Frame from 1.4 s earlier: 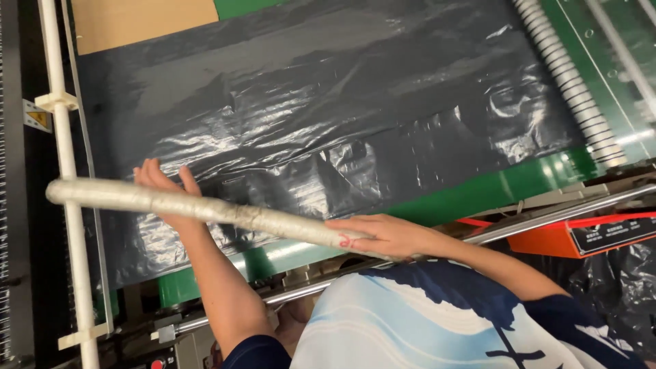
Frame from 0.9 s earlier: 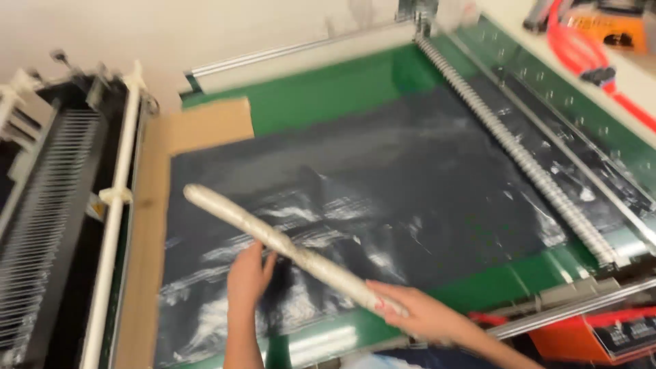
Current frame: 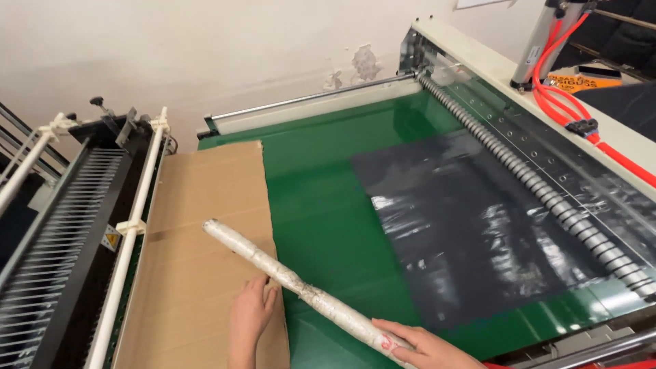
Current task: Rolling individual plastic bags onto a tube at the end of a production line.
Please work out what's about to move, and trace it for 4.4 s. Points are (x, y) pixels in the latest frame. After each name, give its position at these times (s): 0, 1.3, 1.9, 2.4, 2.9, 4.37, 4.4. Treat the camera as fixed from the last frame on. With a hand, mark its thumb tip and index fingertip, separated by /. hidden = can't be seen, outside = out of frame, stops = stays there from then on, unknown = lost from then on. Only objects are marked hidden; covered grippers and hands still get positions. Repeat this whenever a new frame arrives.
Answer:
white wrapped tube: (305, 292) (519, 261) (489, 272) (331, 257) (226, 358) (548, 278) (550, 284)
black plastic bag: hidden (292, 266) (309, 268) (314, 263) (314, 263) hidden hidden
left hand: (274, 290)/(269, 281) (277, 295)/(258, 281) (310, 313)/(300, 296) (261, 293)/(253, 281) (156, 320)/(163, 323) (428, 281)/(429, 273) (432, 275)/(433, 266)
right hand: (387, 346)/(373, 322) (528, 278)/(533, 264) (500, 288)/(501, 267) (401, 317)/(395, 283) outside/(310, 364) (567, 319)/(567, 279) (571, 323)/(571, 282)

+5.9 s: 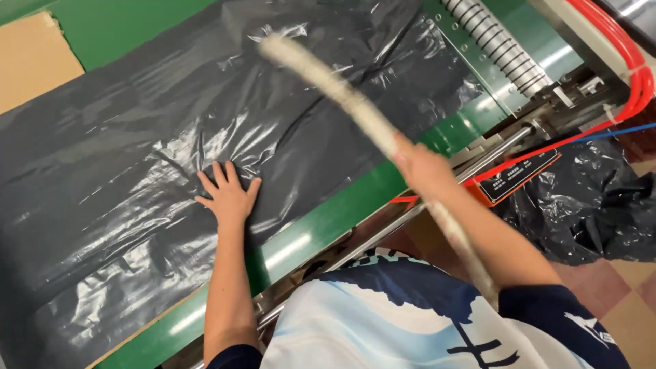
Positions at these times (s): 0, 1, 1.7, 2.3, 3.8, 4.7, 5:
white wrapped tube: (379, 131) (374, 221) (372, 138) (122, 327) (257, 149) (446, 141) (421, 143)
black plastic bag: hidden (139, 185) (212, 167) (216, 157) hidden hidden hidden
black plastic bag: hidden hidden hidden outside (198, 176) hidden hidden
left hand: (255, 179)/(226, 163) (97, 245)/(74, 244) (181, 226)/(150, 212) (3, 305)/outside (94, 245)/(59, 243) (159, 229)/(131, 219) (170, 230)/(145, 218)
right hand: (398, 163)/(394, 137) (319, 187)/(310, 170) (382, 157)/(375, 132) (250, 294)/(225, 281) (327, 188)/(315, 158) (445, 131)/(450, 111) (426, 141)/(422, 118)

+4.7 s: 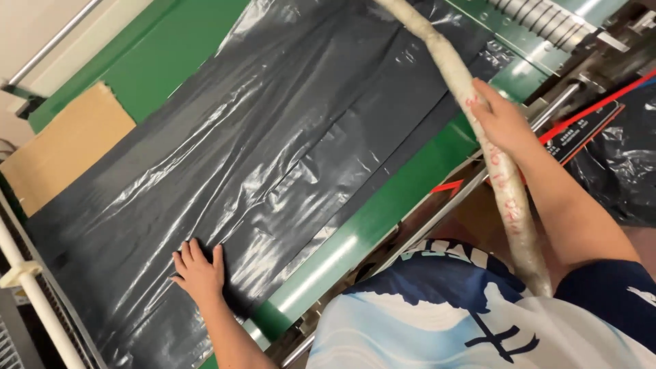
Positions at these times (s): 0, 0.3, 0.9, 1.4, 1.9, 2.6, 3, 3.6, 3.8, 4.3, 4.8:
white wrapped tube: (477, 113) (450, 120) (203, 318) (409, 110) (374, 152) (221, 259) (361, 158) (466, 112) (412, 118) (207, 332) (439, 133)
black plastic bag: (261, 169) (266, 166) (296, 159) hidden hidden hidden hidden hidden hidden hidden hidden
black plastic bag: hidden hidden (87, 295) (245, 182) (270, 163) (286, 167) hidden hidden hidden hidden hidden
black plastic bag: hidden hidden hidden hidden hidden (82, 270) (220, 198) (266, 169) (256, 183) (274, 163) hidden
black plastic bag: hidden hidden hidden hidden hidden hidden hidden hidden hidden (82, 313) (208, 212)
left hand: (217, 247)/(193, 242) (226, 247)/(204, 239) (127, 307)/(108, 313) (188, 259)/(161, 258) (232, 237)/(209, 229) (139, 294)/(111, 302) (168, 268)/(141, 275) (230, 246)/(201, 239) (213, 250)/(182, 245) (124, 312)/(99, 321) (196, 257)/(167, 258)
right hand: (474, 103)/(476, 81) (455, 117)/(447, 94) (312, 281)/(282, 273) (411, 126)/(410, 103) (392, 165)/(385, 146) (338, 246)/(311, 229) (371, 175)/(359, 155) (457, 102)/(457, 80) (415, 134)/(410, 100) (318, 295)/(287, 286) (430, 136)/(431, 113)

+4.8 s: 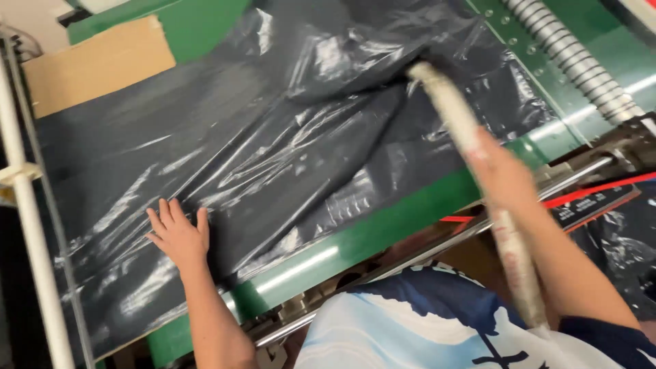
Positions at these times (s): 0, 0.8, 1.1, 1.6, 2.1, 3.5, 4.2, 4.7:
white wrapped tube: (477, 159) (498, 137) (371, 133) (459, 226) (439, 155) (271, 207) stops
black plastic bag: (241, 164) (253, 163) (301, 157) hidden hidden hidden hidden hidden
black plastic bag: hidden hidden hidden (246, 154) (308, 147) (392, 205) stops
left hand: (201, 209)/(172, 201) (246, 212)/(218, 195) (179, 209)/(155, 203) (204, 210)/(177, 201) (267, 213)/(240, 191) (228, 212)/(222, 208) (230, 209)/(228, 198) (220, 211)/(219, 204)
right hand: (469, 159)/(473, 138) (488, 143)/(496, 126) (416, 184)/(409, 152) (412, 172)/(413, 154) (460, 182)/(456, 157) (365, 246)/(345, 225) (362, 242)/(348, 220) (359, 246)/(343, 222)

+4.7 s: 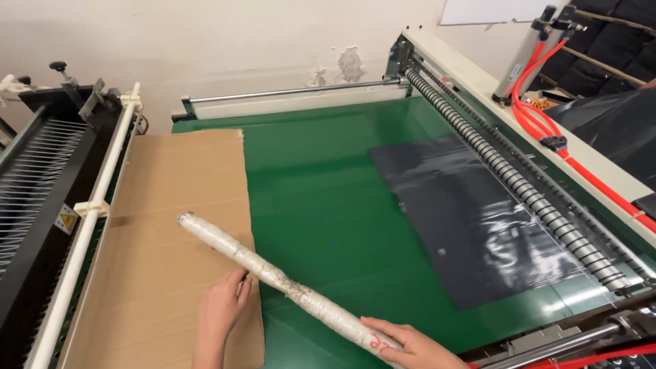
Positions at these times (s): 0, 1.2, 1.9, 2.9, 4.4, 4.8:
white wrapped tube: (297, 292) (508, 284) (468, 273) outside (305, 273) (239, 317)
black plastic bag: hidden (277, 251) (288, 255) (301, 246) hidden hidden
black plastic bag: hidden hidden hidden (127, 273) (313, 245) (313, 245)
left hand: (246, 282)/(246, 277) (252, 298)/(233, 283) (258, 308)/(244, 295) (93, 317)/(106, 315) (182, 287)/(177, 268) (160, 292)/(140, 280)
right hand: (375, 347)/(360, 321) (505, 273)/(509, 261) (471, 284)/(473, 270) outside (374, 324)/(365, 300) (335, 358)/(314, 337)

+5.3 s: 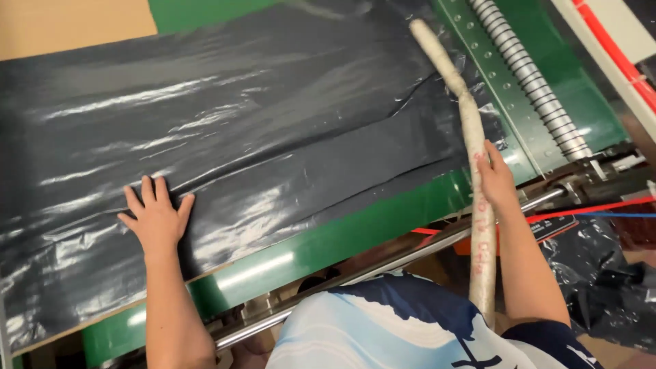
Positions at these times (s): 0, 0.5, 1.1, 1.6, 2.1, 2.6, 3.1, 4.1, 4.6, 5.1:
white wrapped tube: (477, 154) (430, 139) (198, 213) (455, 123) (441, 126) (309, 142) (366, 176) (384, 152) (246, 204) (471, 162)
black plastic bag: (246, 149) (243, 156) (290, 127) hidden hidden hidden hidden hidden hidden hidden
black plastic bag: hidden hidden (68, 185) (200, 161) (207, 164) (217, 161) hidden hidden hidden hidden
black plastic bag: hidden hidden hidden hidden hidden hidden (286, 138) (325, 137) (325, 137) hidden
black plastic bag: hidden hidden hidden hidden hidden hidden hidden hidden (183, 155) (292, 147)
left hand: (190, 195)/(159, 179) (190, 193)/(158, 174) (99, 196)/(76, 192) (181, 187)/(152, 176) (205, 189)/(182, 176) (148, 182)/(126, 174) (179, 183)/(152, 171) (179, 182)/(149, 163) (141, 191)/(111, 181) (207, 194)/(181, 178)
right hand: (477, 156)/(483, 141) (438, 167)/(439, 138) (311, 247)/(289, 225) (466, 165)/(473, 146) (452, 161)/(459, 141) (377, 199)/(371, 171) (390, 199)/(381, 181) (402, 186)/(401, 164) (335, 237)/(313, 217) (470, 150)/(476, 132)

